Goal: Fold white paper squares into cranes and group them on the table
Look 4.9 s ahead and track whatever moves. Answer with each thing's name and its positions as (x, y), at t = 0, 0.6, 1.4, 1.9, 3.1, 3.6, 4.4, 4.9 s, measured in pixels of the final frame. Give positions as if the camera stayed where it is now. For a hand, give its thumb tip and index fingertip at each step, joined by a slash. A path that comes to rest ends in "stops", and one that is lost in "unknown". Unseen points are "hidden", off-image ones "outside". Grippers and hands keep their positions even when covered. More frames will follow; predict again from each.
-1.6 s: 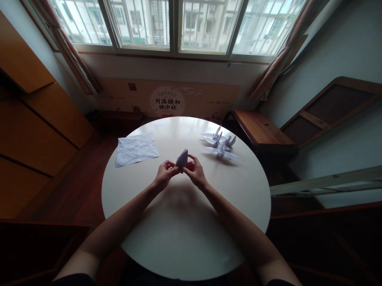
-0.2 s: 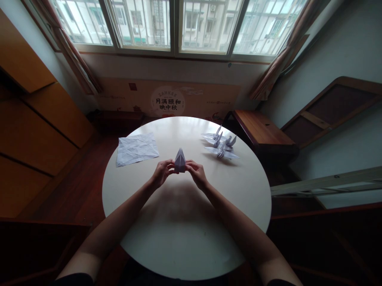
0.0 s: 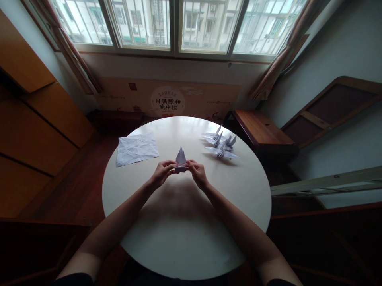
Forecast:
white origami crane: (181, 163) (181, 165) (181, 165) (182, 164) (177, 169) (177, 176) (173, 178) (173, 176)
left hand: (178, 165)/(178, 165) (181, 169)/(177, 154) (181, 167)/(180, 160) (181, 168)/(180, 162) (181, 166)/(180, 164) (182, 177)/(186, 171) (182, 170)/(181, 173) (180, 167)/(180, 170)
right hand: (187, 162)/(183, 168) (184, 166)/(185, 156) (183, 168)/(184, 161) (182, 169)/(181, 162) (179, 171)/(180, 171) (186, 166)/(185, 160) (183, 169)/(182, 170) (183, 168)/(182, 160)

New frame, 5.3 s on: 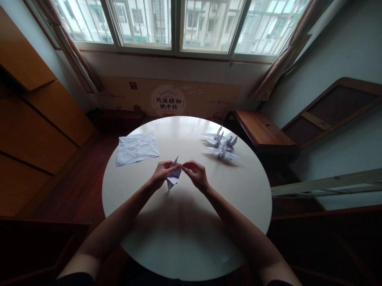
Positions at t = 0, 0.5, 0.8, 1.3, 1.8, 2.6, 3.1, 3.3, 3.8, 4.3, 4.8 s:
white origami crane: (173, 175) (172, 175) (173, 171) (180, 165) (184, 168) (188, 164) (188, 164) (187, 165) (188, 165) (198, 153) (206, 149)
left hand: (181, 166)/(181, 166) (180, 165)/(178, 167) (178, 164)/(178, 164) (182, 166)/(183, 168) (184, 170)/(183, 172) (182, 167)/(182, 170) (182, 167)/(182, 170) (182, 170)/(182, 172) (182, 169)/(182, 172) (176, 161)/(176, 163) (174, 160)/(174, 162)
right hand: (182, 168)/(183, 167) (181, 169)/(184, 163) (177, 175)/(179, 173) (184, 168)/(184, 168) (187, 162)/(186, 163) (196, 156)/(195, 158) (197, 156)/(196, 157) (196, 157)/(196, 158) (197, 156)/(197, 157) (208, 152)/(207, 156) (212, 153)/(213, 153)

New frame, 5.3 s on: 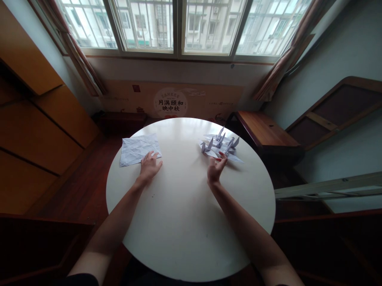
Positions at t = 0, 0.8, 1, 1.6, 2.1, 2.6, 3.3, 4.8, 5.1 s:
creased white paper square: (140, 149) (167, 158) (170, 161) (169, 160) (173, 162) (173, 167) (174, 162) (179, 161) (181, 161)
left hand: (161, 161)/(159, 154) (177, 172)/(180, 169) (162, 157)/(162, 153) (160, 156)/(153, 147) (164, 158)/(157, 143) (166, 162)/(165, 155) (162, 156)/(161, 149) (179, 174)/(183, 167) (168, 165)/(171, 162)
right hand: (212, 157)/(216, 151) (185, 173)/(183, 165) (185, 174)/(184, 172) (186, 174)/(184, 170) (190, 166)/(191, 157) (191, 166)/(194, 157) (194, 161)/(196, 151) (185, 174)/(182, 174) (192, 166)/(194, 174)

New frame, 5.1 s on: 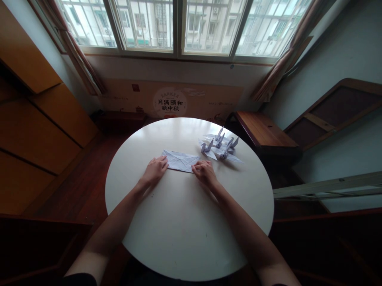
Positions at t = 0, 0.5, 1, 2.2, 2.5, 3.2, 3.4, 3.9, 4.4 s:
creased white paper square: (180, 161) (177, 164) (176, 160) (174, 161) (174, 159) (180, 170) (178, 168) (180, 165) (180, 162)
left hand: (168, 165)/(170, 162) (178, 175)/(180, 170) (175, 170)/(176, 170) (176, 171)/(178, 172) (176, 169)/(178, 169) (174, 165)/(174, 165) (174, 167)/(174, 165) (178, 175)/(181, 175) (175, 169)/(180, 165)
right hand: (192, 166)/(193, 174) (183, 177)/(181, 170) (192, 171)/(186, 170) (191, 171)/(185, 167) (189, 168)/(185, 164) (181, 182)/(180, 171) (180, 187)/(178, 173) (184, 177)/(182, 177) (190, 169)/(186, 160)

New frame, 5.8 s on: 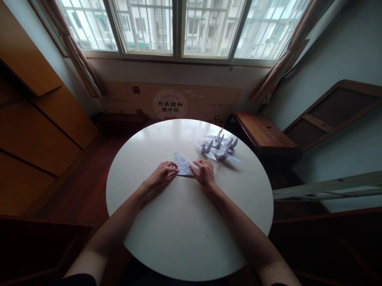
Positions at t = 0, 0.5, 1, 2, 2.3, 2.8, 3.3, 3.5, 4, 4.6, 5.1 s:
creased white paper square: (183, 166) (184, 167) (185, 156) (185, 167) (179, 169) (180, 172) (180, 167) stops
left hand: (177, 173)/(181, 173) (178, 175)/(183, 173) (176, 163)/(177, 156) (177, 164)/(178, 161) (173, 164)/(172, 159) (177, 171)/(179, 168) (179, 174)/(180, 164) (179, 175)/(182, 165) (179, 175)/(181, 172) (179, 174)/(181, 175) (176, 170)/(176, 172)
right hand: (190, 167)/(192, 163) (190, 169)/(189, 166) (192, 164)/(192, 163) (180, 181)/(183, 179) (197, 162)/(193, 165) (181, 178)/(179, 171) (182, 174)/(181, 170) (185, 175)/(183, 168) (185, 179)/(182, 172) (184, 179)/(181, 175) (188, 170)/(187, 172)

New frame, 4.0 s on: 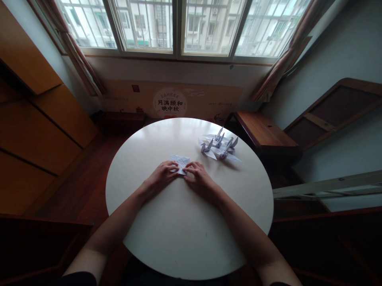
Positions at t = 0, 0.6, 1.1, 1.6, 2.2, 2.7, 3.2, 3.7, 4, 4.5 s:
left hand: (179, 174)/(180, 171) (179, 173)/(180, 174) (176, 169)/(176, 171) (173, 171)/(180, 173) (179, 172)/(181, 166) (181, 178)/(187, 174) (182, 177)/(185, 172) (180, 176)/(184, 165) (177, 172)/(178, 162) (179, 178)/(186, 170)
right hand: (184, 178)/(182, 171) (183, 178)/(181, 174) (187, 169)/(187, 171) (189, 170)/(184, 169) (184, 174)/(184, 172) (193, 167)/(195, 164) (190, 170)/(187, 170) (188, 172)/(186, 172) (186, 177)/(183, 170) (186, 172)/(182, 171)

